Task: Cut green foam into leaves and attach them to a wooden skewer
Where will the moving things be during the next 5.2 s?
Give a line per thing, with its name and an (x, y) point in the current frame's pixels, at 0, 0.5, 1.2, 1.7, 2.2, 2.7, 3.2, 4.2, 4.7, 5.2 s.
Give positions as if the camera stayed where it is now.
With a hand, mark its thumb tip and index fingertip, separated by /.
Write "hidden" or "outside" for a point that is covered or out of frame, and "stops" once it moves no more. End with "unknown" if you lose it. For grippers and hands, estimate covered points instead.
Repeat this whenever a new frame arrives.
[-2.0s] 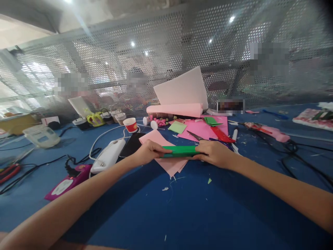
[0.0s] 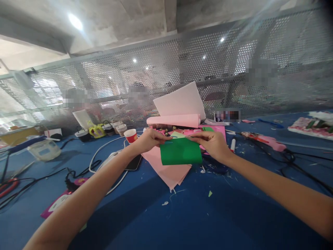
green foam sheet: (181, 151) (182, 153) (183, 152) (184, 152) (185, 151) (184, 147) (183, 147) (181, 150) (180, 149) (178, 164)
left hand: (164, 143)/(172, 138) (165, 145)/(173, 138) (165, 146)/(172, 139) (165, 145)/(173, 139) (167, 145)/(174, 138) (168, 137)/(173, 132) (166, 138)/(173, 132) (167, 140)/(174, 139) (167, 142)/(177, 143) (163, 177)/(176, 167)
right hand: (191, 139)/(188, 137) (192, 140)/(189, 137) (195, 139)/(190, 136) (195, 138)/(191, 139) (197, 135)/(192, 136) (196, 133)/(192, 131) (198, 134)/(192, 131) (195, 141)/(191, 143) (190, 147)/(195, 149) (187, 172)/(188, 175)

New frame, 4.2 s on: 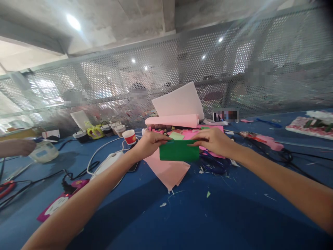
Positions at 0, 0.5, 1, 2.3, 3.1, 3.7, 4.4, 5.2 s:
green foam sheet: (180, 151) (178, 150) (176, 165) (179, 165) (183, 166) (183, 166) stops
left hand: (165, 141)/(172, 140) (165, 143)/(176, 143) (162, 178)/(174, 168) (186, 156)/(186, 156) (191, 169)/(185, 163) (193, 181)/(195, 154) (191, 182)/(193, 150) (191, 183)/(193, 153)
right hand: (193, 141)/(189, 144) (188, 148)/(193, 150) (186, 173)/(186, 176) (184, 174)/(188, 178) (193, 161)/(199, 166) (193, 176)/(202, 176) (192, 171)/(195, 156) (191, 165)/(190, 158)

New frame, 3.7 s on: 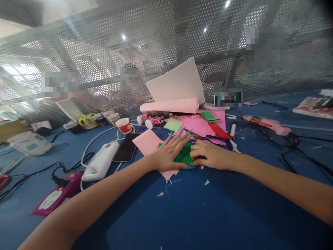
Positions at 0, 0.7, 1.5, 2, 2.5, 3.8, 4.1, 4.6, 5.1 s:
left hand: (190, 170)/(193, 142) (189, 171)/(190, 138) (189, 172)/(190, 141) (188, 171)/(189, 140) (180, 169)/(183, 143) (167, 147)/(170, 135) (175, 152)/(176, 141) (175, 153)/(177, 140) (175, 153)/(173, 140)
right hand: (190, 164)/(199, 165) (190, 160)/(193, 144) (188, 154)/(188, 147) (185, 153)/(187, 142) (184, 154)/(185, 151) (184, 155)/(186, 153) (183, 154)/(182, 145) (189, 151)/(191, 146) (188, 147)/(191, 130)

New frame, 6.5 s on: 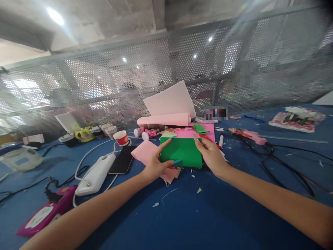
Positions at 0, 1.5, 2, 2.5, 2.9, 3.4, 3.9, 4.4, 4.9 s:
green foam sheet: (181, 152) (154, 114) (144, 109) (159, 116) stops
left hand: (177, 162)/(170, 139) (153, 123)/(143, 108) (146, 118)/(135, 103) (160, 125)/(151, 109) (161, 126)/(150, 109) stops
right hand: (194, 139)/(197, 149) (195, 143)/(184, 154) (180, 142)/(181, 149) (184, 140)/(187, 148) stops

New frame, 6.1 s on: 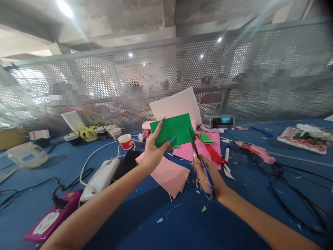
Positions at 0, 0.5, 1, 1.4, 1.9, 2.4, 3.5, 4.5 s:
green foam sheet: (171, 131) (171, 131) (171, 131) (172, 130) (180, 137) stops
left hand: (173, 141)/(162, 120) (173, 141)/(162, 120) (173, 141)/(161, 120) (173, 141)/(161, 120) (179, 148)/(170, 125) (179, 147)/(170, 125) (179, 148)/(170, 125) (174, 141)/(171, 130)

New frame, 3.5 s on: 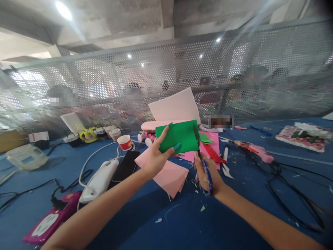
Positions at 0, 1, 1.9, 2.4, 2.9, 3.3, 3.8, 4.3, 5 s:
green foam sheet: (177, 137) (177, 139) (178, 143) (180, 148) (182, 153) (185, 155) (187, 157) (165, 133) (159, 128)
blue-handled scissors: (201, 158) (201, 157) (202, 158) (196, 162) (212, 151) (225, 141) (227, 142) (218, 145) (198, 160)
left hand: (177, 148)/(168, 126) (172, 141)/(169, 130) (170, 140)/(166, 129) unknown
right hand: (194, 155)/(195, 163) (192, 155)/(196, 162) (193, 157)/(193, 162) (189, 160)/(194, 167) unknown

